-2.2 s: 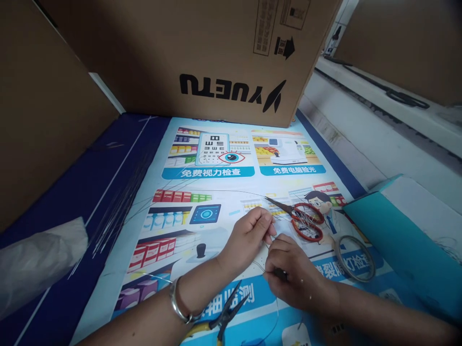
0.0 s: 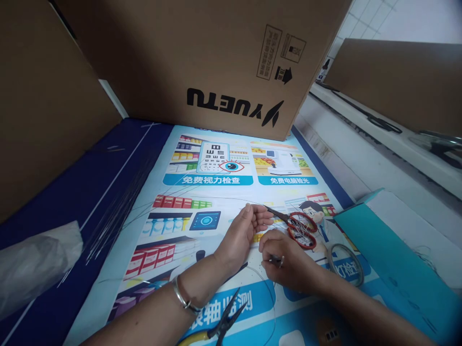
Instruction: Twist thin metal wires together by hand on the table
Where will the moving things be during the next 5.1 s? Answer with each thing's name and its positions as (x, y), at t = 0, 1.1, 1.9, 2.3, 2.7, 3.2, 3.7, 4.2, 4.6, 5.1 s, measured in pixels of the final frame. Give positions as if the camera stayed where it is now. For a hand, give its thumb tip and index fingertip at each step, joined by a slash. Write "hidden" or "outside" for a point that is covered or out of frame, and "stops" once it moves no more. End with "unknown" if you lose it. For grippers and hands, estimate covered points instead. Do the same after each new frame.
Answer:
thin metal wires: (256, 235) (258, 237) (267, 256) (269, 255) (276, 252) (277, 247) (276, 247) (275, 246) (276, 247) (277, 250)
slim dark metal rod tool: (275, 259) (277, 260) (282, 265) (286, 261) (299, 254) (299, 251) (293, 251) (292, 251) (292, 251) (295, 257)
left hand: (249, 203)/(266, 210) (253, 207)/(268, 212) (261, 264)/(259, 271) (266, 258)/(264, 266) (272, 251)/(277, 253) (272, 248)/(274, 246) (274, 245)/(275, 243) (274, 244)/(274, 243) (274, 246)/(274, 243) (276, 250)/(273, 244)
right hand: (268, 260)/(268, 265) (270, 262)/(271, 267) (270, 264)/(270, 270) (269, 262)/(271, 268) (280, 251)/(280, 257) (287, 248)/(282, 251) (282, 250)/(279, 250) (280, 252)/(278, 249) (279, 253)/(277, 248) (278, 257)/(276, 252)

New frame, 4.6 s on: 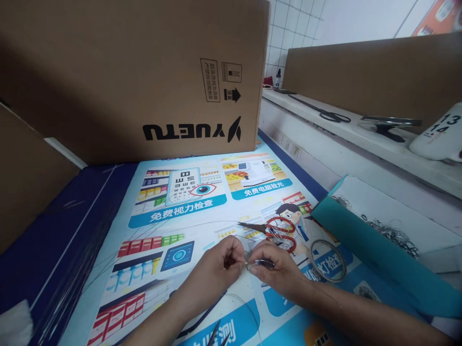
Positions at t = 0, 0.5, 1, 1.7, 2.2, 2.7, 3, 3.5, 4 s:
thin metal wires: (247, 263) (248, 266) (242, 250) (251, 264) (250, 262) (254, 263) (241, 247) stops
slim dark metal rod tool: (264, 263) (267, 269) (277, 248) (272, 261) (269, 260) (271, 259) (271, 262) (271, 277) (268, 281)
left hand: (245, 263)/(245, 260) (248, 267)/(243, 261) (233, 247)/(230, 246) (247, 265)/(245, 267) (242, 268)/(247, 270) (248, 265)/(250, 267) (229, 235)/(231, 241) (225, 233)/(229, 242) (226, 233)/(230, 243)
right hand: (251, 269)/(249, 264) (249, 274)/(246, 269) (266, 248)/(267, 251) (253, 267)/(252, 264) (253, 265)/(255, 272) (256, 263)/(261, 267) (256, 265)/(259, 271) (263, 280)/(263, 285) (263, 283)/(262, 284)

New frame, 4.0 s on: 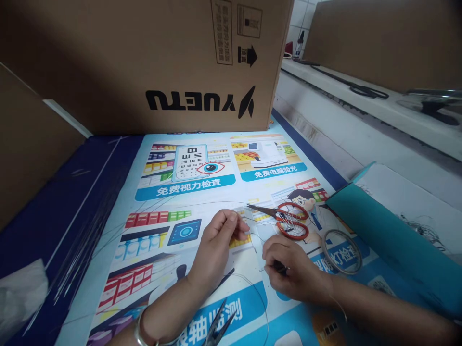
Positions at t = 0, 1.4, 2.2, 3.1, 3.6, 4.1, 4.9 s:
thin metal wires: (251, 227) (251, 227) (264, 265) (270, 253) (270, 259) (271, 257) (265, 240)
slim dark metal rod tool: (279, 267) (278, 267) (280, 268) (289, 253) (289, 259) (293, 259) (295, 248)
right hand: (273, 269)/(273, 270) (273, 269)/(274, 270) (272, 268)/(272, 273) (275, 253)/(275, 260) (269, 264)/(265, 260) (272, 262)/(271, 264) (284, 251)/(287, 249)

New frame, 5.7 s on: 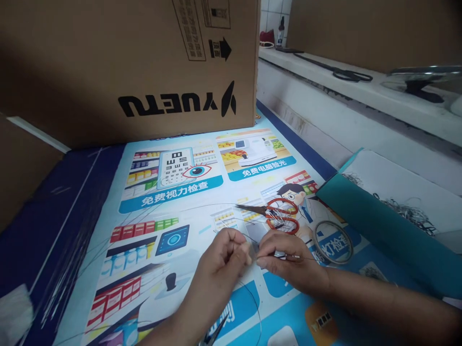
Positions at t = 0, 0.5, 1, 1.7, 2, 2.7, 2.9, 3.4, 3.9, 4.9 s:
thin metal wires: (253, 252) (242, 227) (243, 234) (246, 237) (252, 245) (257, 250) (256, 249) stops
slim dark metal rod tool: (284, 256) (281, 274) (279, 277) (278, 278) (278, 279) (277, 280) (277, 280) (280, 292) (279, 294) (282, 297)
left hand: (250, 241)/(245, 244) (230, 224)/(229, 224) (232, 226)/(232, 223) (239, 231)/(239, 233) (246, 246)/(249, 252) (249, 251)/(253, 258) (249, 250)/(252, 257) (246, 239)/(249, 243) stops
right hand: (261, 262)/(261, 267) (263, 280)/(269, 287) (265, 280)/(269, 288) (267, 281)/(269, 288) (267, 281)/(269, 288) (267, 282)/(269, 288) (267, 281)/(269, 289) (267, 296)/(270, 299) (268, 301)/(270, 305) (268, 301)/(271, 306)

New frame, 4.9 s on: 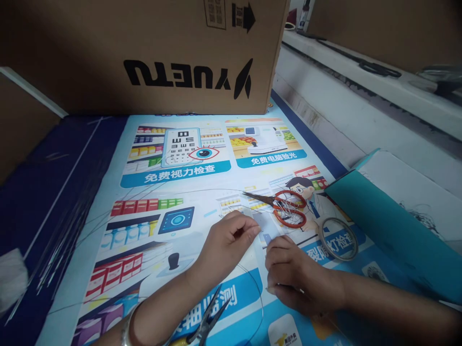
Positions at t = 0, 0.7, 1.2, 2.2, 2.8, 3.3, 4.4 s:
thin metal wires: (263, 235) (268, 276) (272, 268) (267, 233) (277, 248) (282, 247) (272, 211)
slim dark metal rod tool: (289, 287) (294, 275) (297, 266) hidden hidden hidden hidden
left hand: (256, 228)/(258, 235) (268, 283)/(261, 294) (271, 268)/(270, 278) (248, 238)/(252, 247) (271, 245)/(273, 244) (271, 243)/(277, 244) (237, 202)/(233, 200)
right hand: (275, 290)/(277, 294) (273, 290)/(276, 292) (274, 272)/(282, 279) (302, 229)/(296, 243) (298, 243)/(288, 255) (296, 258)/(288, 249) (295, 216)/(291, 217)

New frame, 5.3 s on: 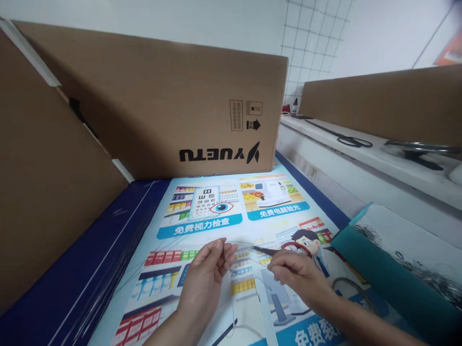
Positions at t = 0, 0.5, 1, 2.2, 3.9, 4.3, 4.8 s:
thin metal wires: (242, 244) (230, 246) (231, 241) (255, 267) (212, 235) (247, 262) (245, 261)
yellow-handled pliers: hidden outside hidden hidden hidden (276, 250) (267, 259)
left hand: (225, 243)/(224, 241) (223, 242)/(224, 242) (219, 236)/(223, 233) (249, 261)/(251, 269) (205, 229)/(210, 232) (242, 254)/(242, 267) (245, 261)/(246, 277)
right hand: (274, 266)/(272, 273) outside/(223, 336) (255, 296)/(244, 297) (263, 271)/(262, 275) (238, 326)/(250, 318) (276, 253)/(276, 245) (265, 293)/(266, 250)

